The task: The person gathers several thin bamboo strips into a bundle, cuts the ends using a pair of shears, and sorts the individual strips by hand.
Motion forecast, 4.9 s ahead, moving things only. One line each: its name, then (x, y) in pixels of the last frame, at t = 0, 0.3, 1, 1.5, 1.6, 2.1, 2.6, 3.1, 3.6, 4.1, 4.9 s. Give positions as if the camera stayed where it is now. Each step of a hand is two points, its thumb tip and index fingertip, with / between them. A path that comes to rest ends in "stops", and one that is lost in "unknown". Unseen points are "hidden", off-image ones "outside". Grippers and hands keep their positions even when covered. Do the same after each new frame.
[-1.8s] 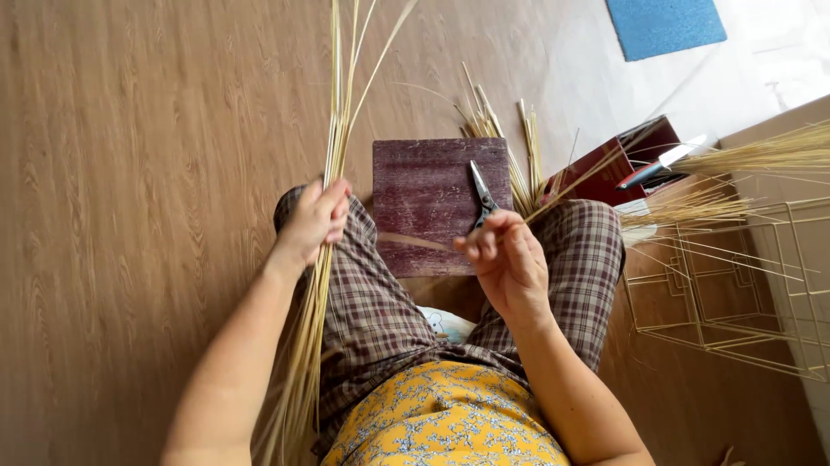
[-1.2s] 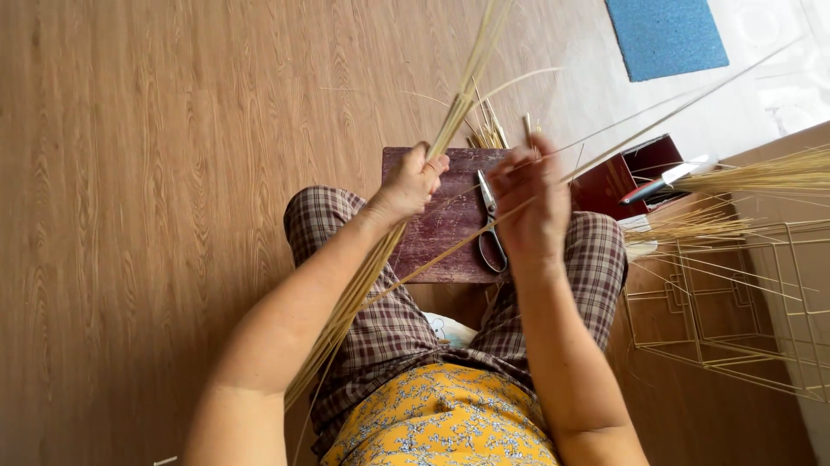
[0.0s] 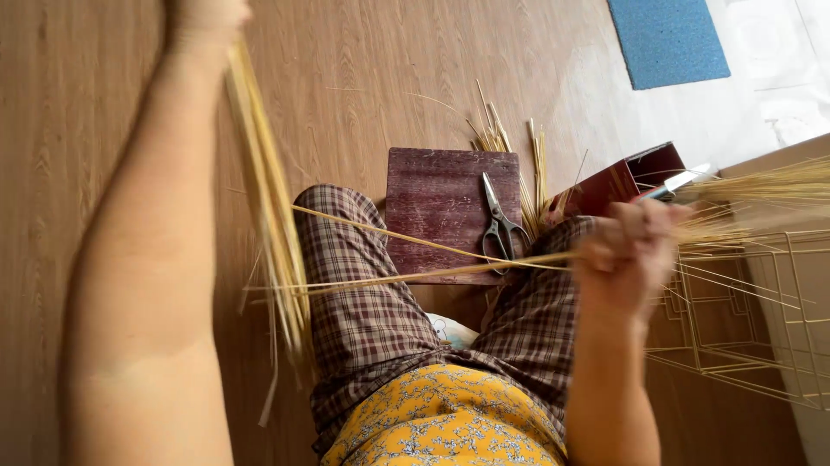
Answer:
long bundle of bamboo strips: (187, 199) (124, 191) (274, 165) (309, 194) (312, 209) (284, 245) (304, 242) (302, 242) (351, 278) (370, 315) (396, 330)
bamboo lattice frame: (739, 315) (739, 315) (739, 315) (739, 315) (739, 315) (739, 315) (770, 307) (700, 379) (706, 392) (724, 399) (760, 373)
pair of thin bamboo strips: (545, 260) (660, 299) outside outside outside outside (798, 282) (719, 334) (790, 317) (792, 332) (823, 314)

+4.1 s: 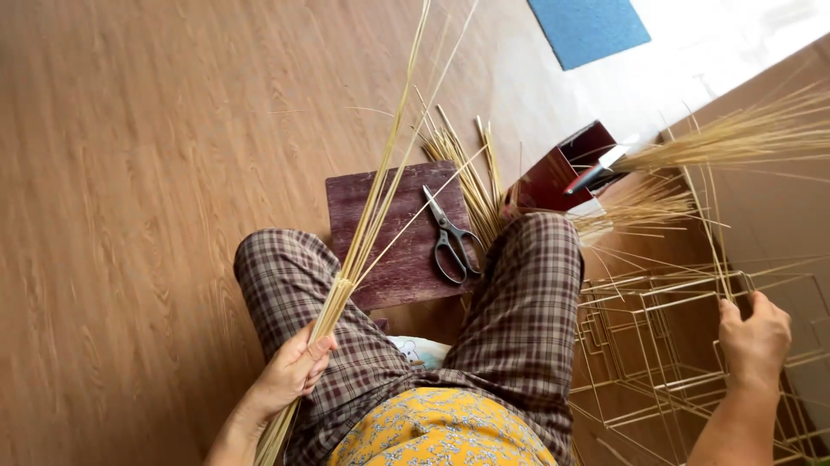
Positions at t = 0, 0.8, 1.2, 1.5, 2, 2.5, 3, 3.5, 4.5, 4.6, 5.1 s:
long bundle of bamboo strips: (309, 349) (340, 359) (341, 354) (341, 353) (342, 352) (336, 353) (340, 355) (323, 347) (330, 329) (324, 318) (286, 296)
single thin bamboo strip: hidden hidden hidden hidden hidden hidden hidden hidden (404, 257) (464, 233) hidden
left hand: (326, 340)/(334, 348) (351, 357)/(354, 361) (350, 352)/(360, 358) (350, 352)/(358, 356) (353, 354)/(362, 353) (349, 348)/(358, 351) (354, 350)/(362, 353) (337, 329)/(352, 337) (354, 296)/(365, 299) (342, 282)/(352, 271) (300, 274)/(307, 284)
right hand: (729, 302)/(758, 298) (403, 239)/(402, 243) (409, 238)/(405, 235) (436, 215)/(444, 189) (412, 210)/(410, 211) (494, 171)/(485, 181) (422, 210)/(416, 192) (460, 195)/(460, 205) (418, 249)/(413, 253) (478, 206)/(476, 215) unknown

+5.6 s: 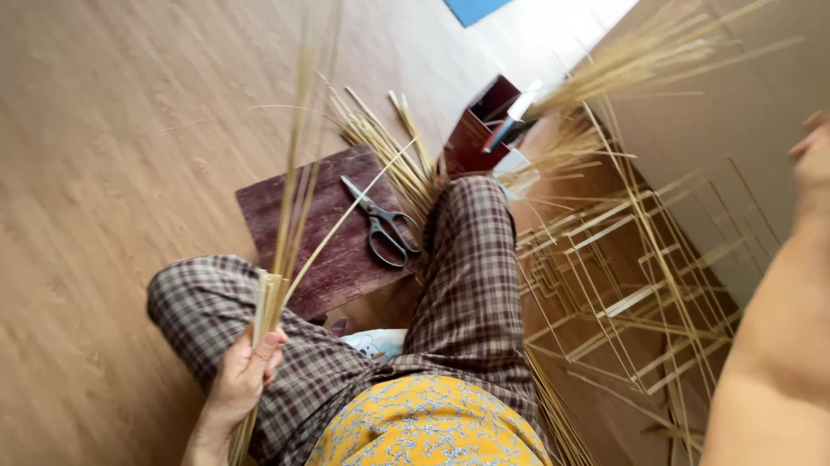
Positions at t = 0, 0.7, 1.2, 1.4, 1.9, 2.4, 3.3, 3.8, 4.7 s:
long bundle of bamboo strips: (257, 356) (274, 362) (290, 415) (284, 433) (279, 436) (281, 431) (260, 391) (248, 383) (266, 377)
black-handled shears: (379, 220) (379, 220) (379, 220) (379, 220) (379, 220) (379, 220) (377, 223) (381, 218) (329, 317)
left hand: (271, 336)/(283, 344) (288, 344)/(302, 351) (304, 406)/(314, 415) (301, 427)/(310, 437) (294, 436)/(303, 447) (295, 432)/(303, 443) (273, 366)/(283, 377) (261, 355)/(272, 366) (287, 344)/(291, 362)
right hand: (816, 155)/(803, 148) (483, 254)/(470, 243) (321, 255)/(307, 251) (320, 248)/(302, 241) (335, 213)/(319, 206) (336, 208)/(319, 208) (406, 246)/(406, 222) (397, 249)/(395, 217) (343, 321)/(344, 316)

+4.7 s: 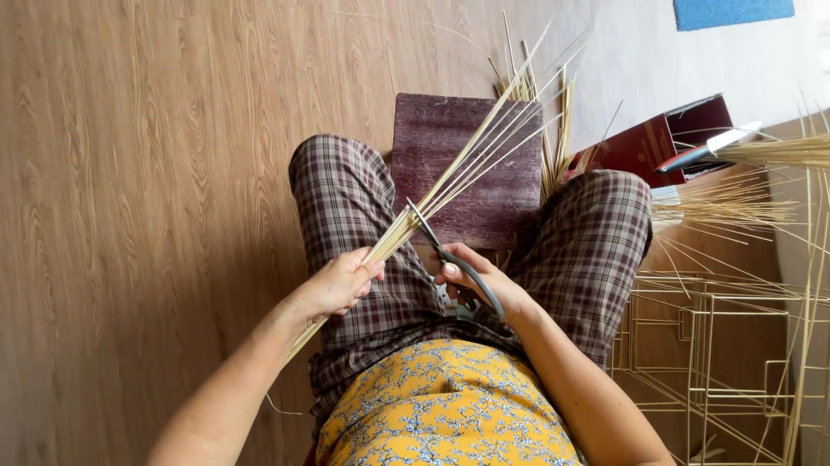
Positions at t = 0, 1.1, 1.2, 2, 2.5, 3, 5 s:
long bundle of bamboo strips: (350, 280) (344, 292) (340, 303) (350, 333) (348, 333) (348, 331) hidden
black-handled shears: (447, 259) (444, 269) (441, 277) (453, 290) (448, 290) (444, 289) (507, 244)
left hand: (380, 260)/(375, 277) (378, 277)/(372, 297) (375, 286)/(367, 307) (387, 297)/(393, 297) stops
right hand: (444, 267)/(439, 261) (427, 279)/(440, 291) (426, 289)/(437, 299) (438, 309)/(450, 314) (429, 300)/(440, 304) (423, 293)/(438, 309) (495, 256)/(515, 234)

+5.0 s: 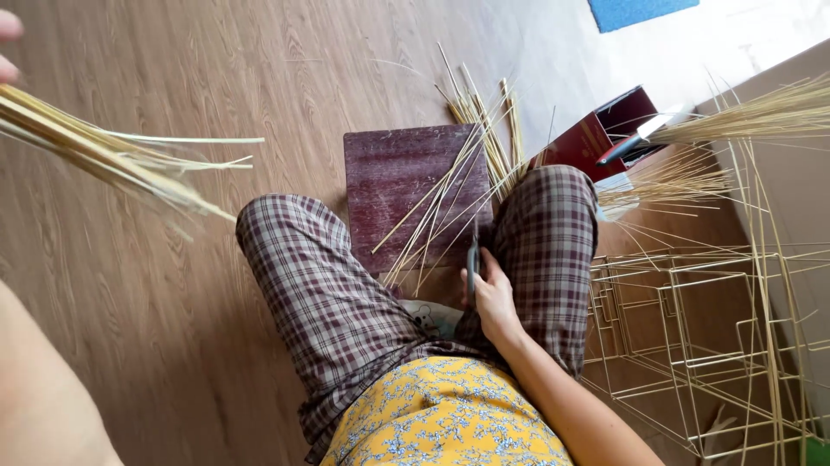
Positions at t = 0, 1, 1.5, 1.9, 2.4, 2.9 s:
long bundle of bamboo strips: hidden hidden hidden outside (356, 154) (338, 226)
black-handled shears: (473, 259) (463, 242) (470, 252) stops
right hand: (463, 272)/(480, 248) (459, 278)/(479, 240) (358, 204)/(430, 86) (284, 120)/(272, 124) (347, 230)/(338, 208) (418, 202)/(449, 208)

